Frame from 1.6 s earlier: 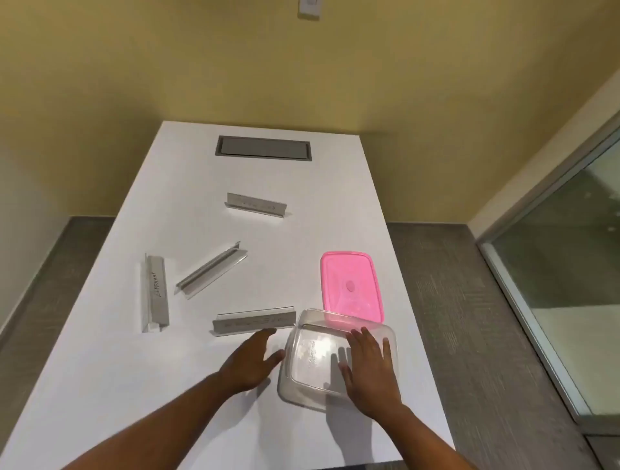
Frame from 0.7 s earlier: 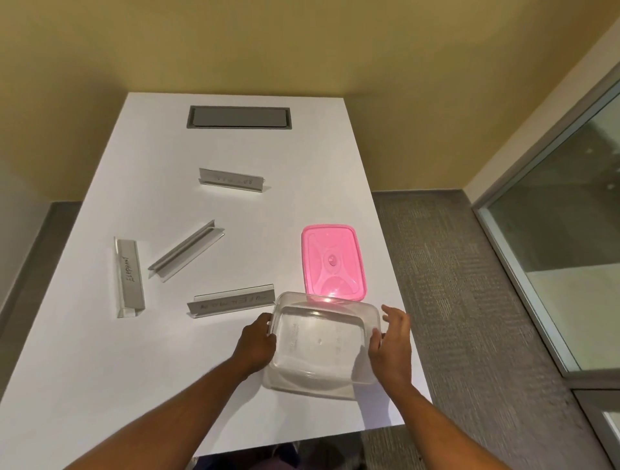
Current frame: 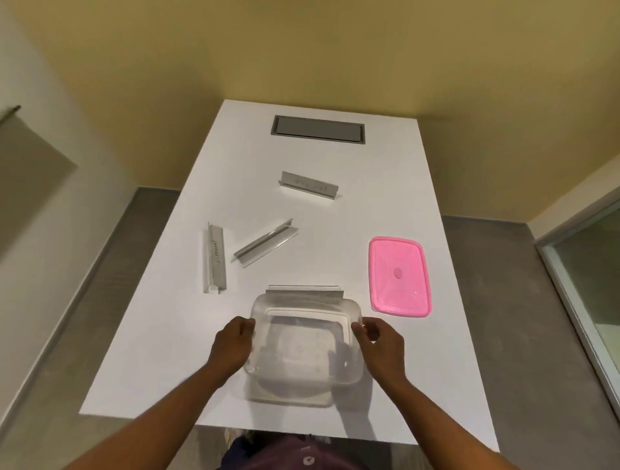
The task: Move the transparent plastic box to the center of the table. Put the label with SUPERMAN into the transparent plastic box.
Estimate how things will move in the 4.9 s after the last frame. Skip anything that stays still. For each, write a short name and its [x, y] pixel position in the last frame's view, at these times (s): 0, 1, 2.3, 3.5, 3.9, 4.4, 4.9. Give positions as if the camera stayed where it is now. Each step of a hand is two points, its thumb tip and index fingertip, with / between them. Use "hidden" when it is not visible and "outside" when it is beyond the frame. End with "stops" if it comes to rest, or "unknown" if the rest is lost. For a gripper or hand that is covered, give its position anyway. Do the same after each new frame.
transparent plastic box: [304, 341] [274, 361] stops
SUPERMAN label: [304, 292] [304, 292] [302, 294] [287, 241] [287, 252] [286, 277] [278, 297]
left hand: [250, 320]/[252, 334] [218, 337]/[220, 346] [270, 295]/[266, 302] [287, 240]/[287, 238] [280, 253]/[282, 236] [271, 280]/[277, 258] [241, 297]/[244, 283]
right hand: [355, 326]/[359, 326] [325, 348]/[330, 343] [339, 305]/[333, 305] [303, 282]/[303, 278] [312, 267]/[320, 253] [298, 271]/[296, 253] [309, 294]/[307, 285]

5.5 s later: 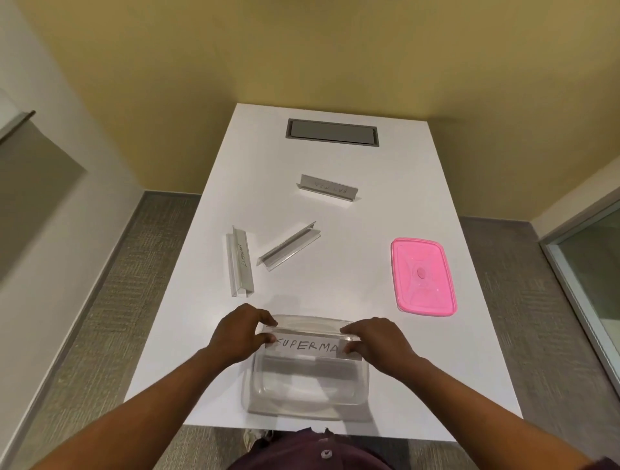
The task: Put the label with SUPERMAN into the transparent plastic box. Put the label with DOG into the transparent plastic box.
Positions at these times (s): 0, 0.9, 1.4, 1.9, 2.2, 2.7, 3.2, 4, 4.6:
DOG label: [289, 245] [289, 245] [289, 245] [289, 245] [289, 245] [289, 245] [287, 240] [297, 242] [309, 262]
left hand: [276, 336]/[274, 321] [259, 342]/[265, 343] [260, 340]/[269, 337] [260, 341]/[269, 334] [277, 334]/[276, 334] [262, 257]/[264, 262] [255, 253]/[254, 253] [270, 256]/[266, 250] [283, 269]/[279, 252]
right hand: [346, 347]/[342, 329] [365, 372]/[348, 360] [351, 346]/[341, 344] [347, 344]/[337, 341] [322, 324]/[326, 325] [320, 252]/[321, 251] [311, 216]/[317, 214] [326, 230]/[327, 221] [344, 263]/[346, 249]

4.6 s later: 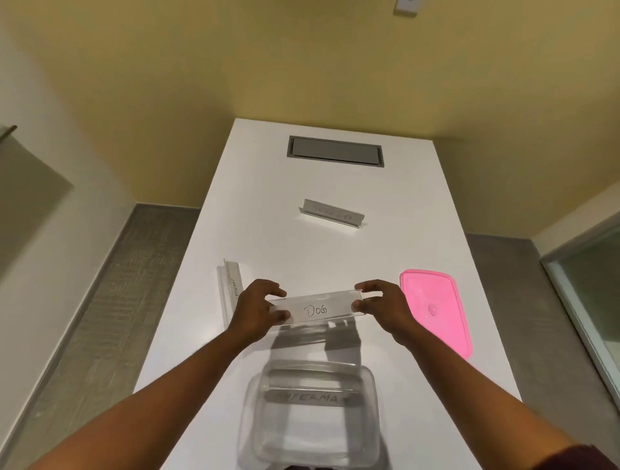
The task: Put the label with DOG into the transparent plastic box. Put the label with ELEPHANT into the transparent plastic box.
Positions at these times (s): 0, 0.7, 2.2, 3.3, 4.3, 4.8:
DOG label: [317, 307] [321, 341] [311, 428] [312, 433] [307, 436] [307, 436]
ELEPHANT label: [231, 288] [231, 288] [231, 288] [231, 288] [239, 300] [244, 304]
left hand: [289, 317]/[284, 297] [289, 343]/[290, 326] [268, 417]/[273, 414] [285, 438]/[286, 413] [230, 298]/[214, 294] [236, 297]/[225, 299]
right hand: [356, 309]/[358, 293] [363, 346]/[361, 317] [352, 431]/[344, 414] [339, 445]/[336, 413] [263, 316]/[266, 312] [240, 314]/[251, 303]

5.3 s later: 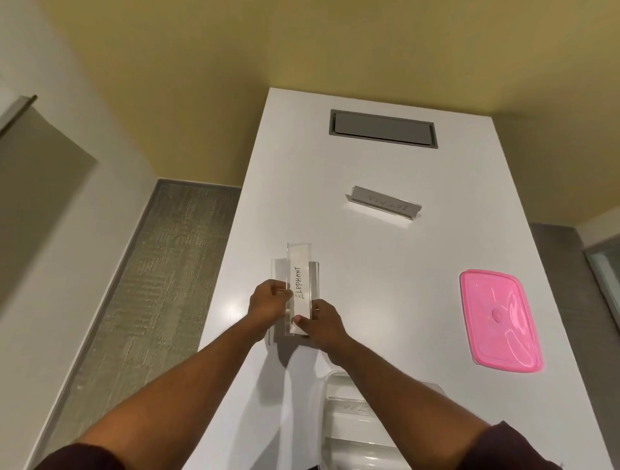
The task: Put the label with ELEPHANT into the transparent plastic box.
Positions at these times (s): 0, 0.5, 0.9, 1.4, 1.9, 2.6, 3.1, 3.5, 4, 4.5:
ELEPHANT label: [300, 288] [342, 288] [381, 335] [392, 401] [397, 444] [384, 454] [383, 458] [383, 458] [385, 463] [385, 463]
left hand: [290, 292]/[287, 288] [318, 301]/[326, 281] [351, 336]/[367, 316] [366, 405]/[364, 381] [367, 445]/[367, 423] [351, 446]/[355, 423] [349, 446]/[353, 427] [347, 447]/[353, 428] [369, 410]/[369, 411] [368, 315]/[368, 319]
right hand: [295, 319]/[302, 312] [353, 312]/[365, 296] [399, 329]/[403, 300] [416, 407]/[408, 374] [421, 448]/[411, 412] [409, 461]/[402, 426] [407, 460]/[400, 427] [409, 460]/[402, 430] [410, 421]/[413, 408] [443, 326]/[442, 331]

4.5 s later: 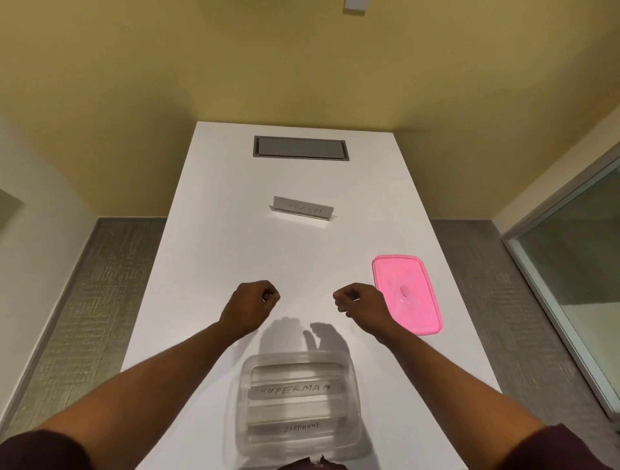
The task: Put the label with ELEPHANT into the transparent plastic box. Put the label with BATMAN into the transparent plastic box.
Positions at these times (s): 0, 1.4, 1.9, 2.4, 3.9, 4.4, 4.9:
BATMAN label: [302, 208] [303, 208] [303, 232] [298, 264] [305, 320] [301, 326] [298, 359]
left hand: [274, 297]/[276, 301] [289, 208]/[283, 200] [277, 225]/[276, 213] [276, 254]/[252, 244] [290, 336]/[291, 307] [277, 352]/[275, 321] [263, 379]/[266, 349]
right hand: [337, 296]/[338, 301] [325, 223]/[326, 211] [332, 236]/[337, 237] [332, 277]/[333, 277] [317, 328]/[315, 304] [327, 331]/[327, 316] [323, 373]/[323, 344]

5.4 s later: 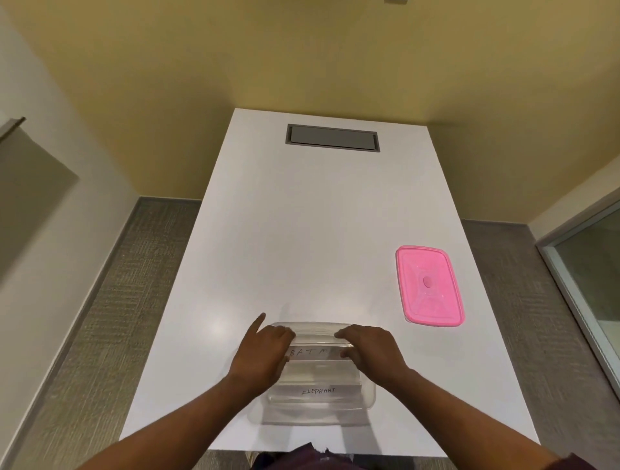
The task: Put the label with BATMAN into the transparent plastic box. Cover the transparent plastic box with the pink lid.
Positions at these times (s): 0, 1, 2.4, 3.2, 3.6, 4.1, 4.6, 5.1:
pink lid: [428, 284] [428, 284] [428, 284] [428, 284] [426, 284] [428, 293] [420, 274] [362, 307]
left hand: [282, 366]/[288, 343] [267, 357]/[282, 351] [288, 357]/[297, 340] [391, 295]/[384, 281] [415, 300]/[400, 281] [417, 304]/[403, 291] [378, 258]/[375, 273] [321, 293]/[328, 295]
right hand: [342, 352]/[337, 335] [350, 357]/[337, 348] [341, 345]/[337, 340] [436, 307]/[450, 292] [445, 309]/[456, 299] [467, 307]/[475, 291] [469, 295]/[472, 286] [416, 336]/[409, 323]

